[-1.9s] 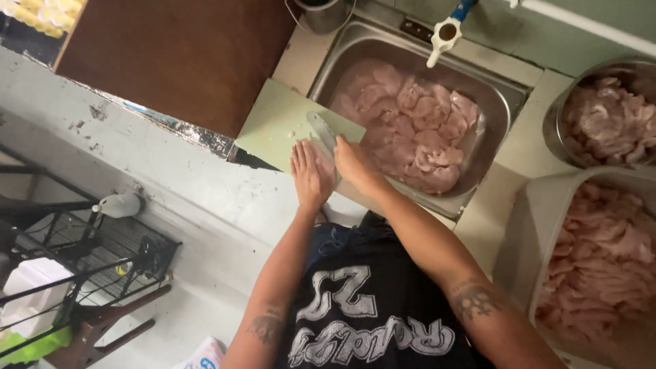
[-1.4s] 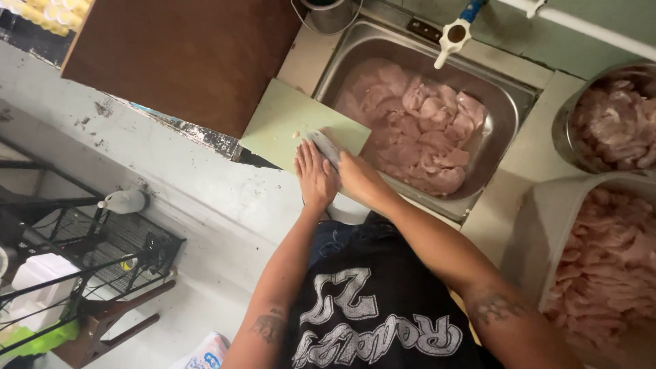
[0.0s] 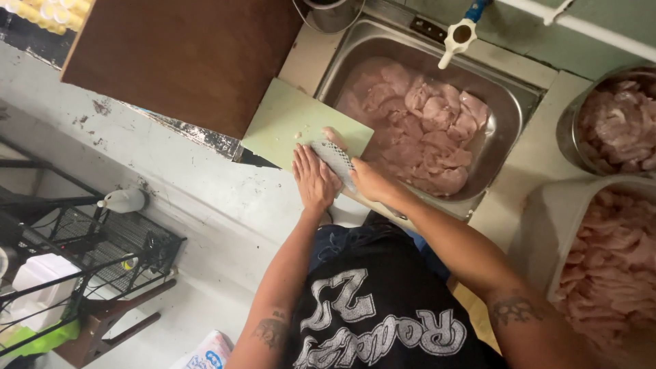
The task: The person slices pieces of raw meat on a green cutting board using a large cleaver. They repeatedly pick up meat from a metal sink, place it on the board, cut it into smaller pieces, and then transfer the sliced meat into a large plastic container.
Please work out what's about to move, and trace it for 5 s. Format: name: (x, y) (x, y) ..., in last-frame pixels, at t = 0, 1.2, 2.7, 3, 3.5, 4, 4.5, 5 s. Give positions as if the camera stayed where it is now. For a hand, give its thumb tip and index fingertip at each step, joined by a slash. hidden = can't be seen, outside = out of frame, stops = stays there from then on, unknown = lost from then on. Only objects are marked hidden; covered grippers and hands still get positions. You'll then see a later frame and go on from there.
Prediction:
cleaver with dimpled blade: (337, 163) (343, 148) (340, 145) (342, 159) (313, 147) (328, 146) (341, 145) (337, 164)
piece of raw chicken: (326, 172) (332, 170) (331, 172) (330, 173) (341, 138) (338, 137) (340, 129) (341, 139)
right hand: (350, 168)/(354, 166) (354, 156)/(356, 144) (355, 159)/(353, 146) (357, 168)/(353, 157) (330, 170)/(334, 158) (333, 163)/(333, 143) (357, 160)/(356, 152) (353, 179)/(354, 175)

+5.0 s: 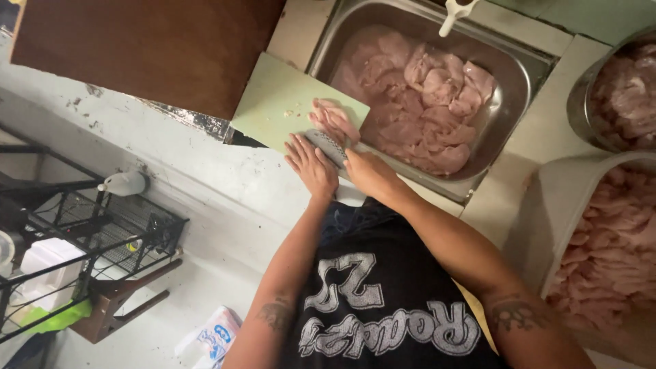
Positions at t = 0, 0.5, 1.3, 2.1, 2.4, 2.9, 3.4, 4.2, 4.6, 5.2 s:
cleaver with dimpled blade: (330, 149) (308, 131) (339, 136) outside outside outside (611, 224) (504, 197) (460, 163) (342, 157)
piece of raw chicken: hidden hidden hidden hidden hidden (439, 120) (319, 127) (320, 131) (320, 133) (296, 129)
left hand: (318, 151)/(299, 137) (318, 156)/(298, 138) (322, 116)/(313, 105) (464, 147)/(465, 143) (436, 157)/(438, 150) (445, 136)/(432, 135) (302, 132)/(296, 127) (310, 138)/(310, 130) (301, 128)/(297, 133) (288, 131)/(287, 129)
right hand: (346, 164)/(348, 161) (313, 136)/(311, 119) (349, 157)/(349, 152) outside outside outside (573, 266)/(585, 260) (498, 226)/(493, 239) (460, 194)/(459, 198) (356, 173)/(359, 163)

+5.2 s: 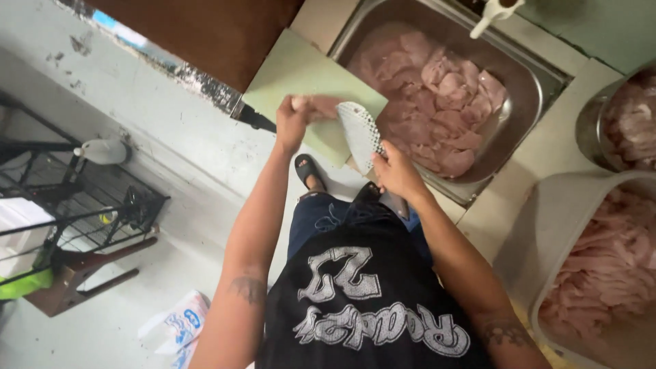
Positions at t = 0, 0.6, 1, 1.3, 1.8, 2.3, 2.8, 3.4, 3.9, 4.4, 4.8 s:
cleaver with dimpled blade: (362, 139) (347, 132) (322, 116) (296, 89) (326, 124) (325, 121) (292, 108) (283, 53) (379, 119) (610, 313) (606, 290)
piece of raw chicken: (318, 106) (311, 106) (300, 112) (306, 107) (315, 97) (315, 97) (315, 97) (315, 97) (315, 97) (315, 97) (324, 110)
small cut of raw chicken: hidden hidden hidden hidden (291, 122) (287, 109) (280, 98) (272, 84) (289, 109) (629, 220) hidden
left hand: (308, 107)/(306, 106) (299, 121)/(294, 116) (298, 109)/(291, 90) (304, 118)/(293, 97) (290, 125)/(287, 119) (286, 94)/(285, 85) (280, 101)/(275, 76) (278, 108)/(278, 87) (287, 110)/(293, 105) (554, 219)/(602, 203) (320, 122)/(326, 108)
right hand: (374, 158)/(377, 149) (356, 150)/(365, 144) (333, 132)/(340, 120) (311, 107)/(317, 97) (341, 141)/(348, 134) (332, 138)/(345, 131) (296, 126)/(309, 124) (289, 74)/(299, 73) (380, 143)/(378, 151) (589, 334)/(588, 340) (579, 329)/(575, 332)

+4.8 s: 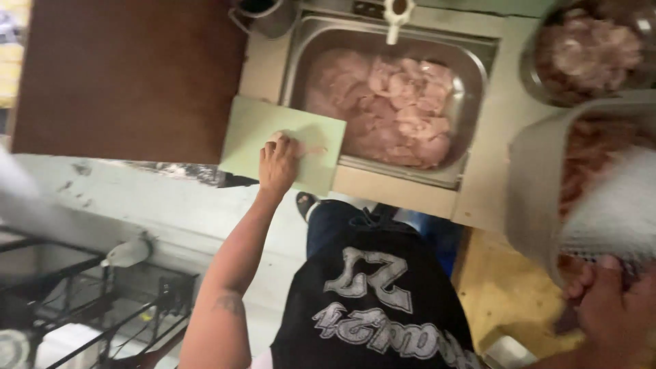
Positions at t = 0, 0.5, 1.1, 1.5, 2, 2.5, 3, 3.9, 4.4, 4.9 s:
cleaver with dimpled blade: (615, 215) (236, 277) (283, 175) (295, 148) (274, 140) (265, 144) (292, 180) (314, 167) (383, 191) (564, 247)
piece of raw chicken: (291, 146) (220, 145) (252, 133) (250, 136) (254, 144) (249, 147) (257, 139) (267, 148) (278, 152) (470, 149)
left hand: (292, 157)/(293, 143) (216, 147)/(223, 139) (262, 168)/(274, 149) (258, 140)/(252, 121) (268, 140)/(254, 118) (257, 141)/(244, 123) (255, 143)/(242, 129) (262, 148)/(269, 131) (278, 167)/(281, 153) (462, 171)/(481, 153)
right hand: (606, 264)/(604, 268) (282, 295)/(280, 307) (318, 192)/(304, 193) (300, 166)/(311, 161) (283, 158)/(294, 151) (274, 156)/(285, 148) (300, 195)/(312, 190) (322, 185)/(334, 181) (385, 210)/(382, 214) (536, 285)/(544, 296)

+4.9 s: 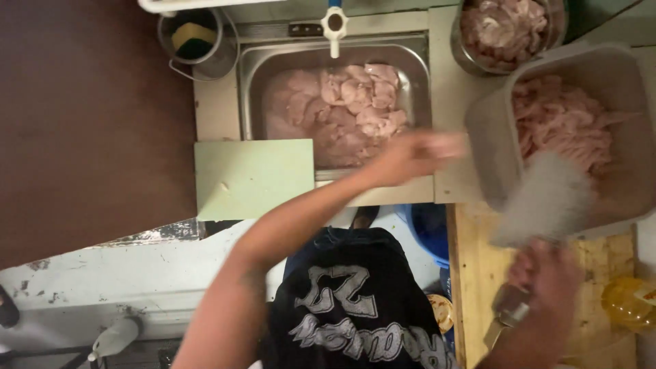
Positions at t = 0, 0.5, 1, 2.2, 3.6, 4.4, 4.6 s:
cleaver with dimpled blade: (543, 205) (647, 243) outside (361, 197) (261, 202) (259, 205) (256, 198)
piece of raw chicken: hidden hidden (414, 137) (259, 190) (244, 209) (231, 201) (219, 205)
left hand: (442, 166)/(452, 145) (413, 148)/(402, 131) (416, 140)/(415, 118) (250, 194)/(260, 179) (241, 212)/(246, 203) (217, 202)/(220, 195) (211, 201)/(214, 196)
right hand: (531, 244)/(541, 251) (628, 272)/(630, 287) (652, 255)/outside (367, 224)/(369, 227) (266, 222)/(281, 211) (269, 223)/(269, 216) (265, 218)/(271, 206)

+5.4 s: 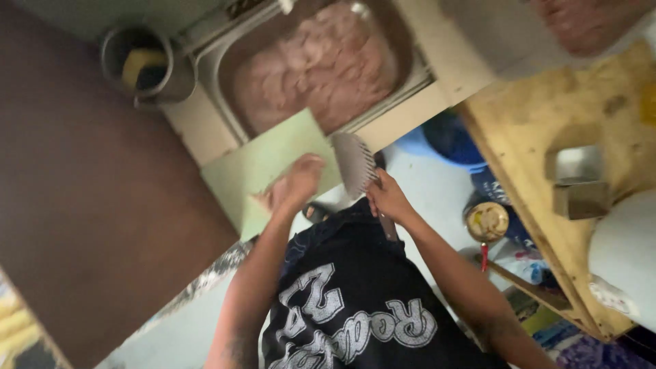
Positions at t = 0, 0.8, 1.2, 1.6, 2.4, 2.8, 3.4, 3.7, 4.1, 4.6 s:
cleaver with dimpled blade: (356, 166) (437, 98) (380, 94) (370, 116) (343, 144) (300, 167) (270, 174) (310, 181) (286, 180) (294, 184)
piece of raw chicken: (279, 193) (298, 184) (291, 191) (285, 174) (277, 171) (275, 185) (277, 175) (272, 175) (271, 185) (272, 176)
left hand: (321, 161)/(324, 158) (285, 168)/(274, 164) (285, 204)/(278, 200) (266, 161)/(266, 153) (284, 173)/(265, 158) (263, 186)/(246, 174) (284, 182)/(260, 169) (278, 184)/(254, 172) stops
right hand: (370, 184)/(368, 175) (449, 120)/(450, 122) (399, 111)/(400, 115) (389, 131)/(388, 135) (363, 154)/(365, 159) (323, 176)/(320, 165) (297, 188)/(291, 177) (338, 195)/(336, 181) (308, 191)/(308, 178) (321, 202)/(316, 186)

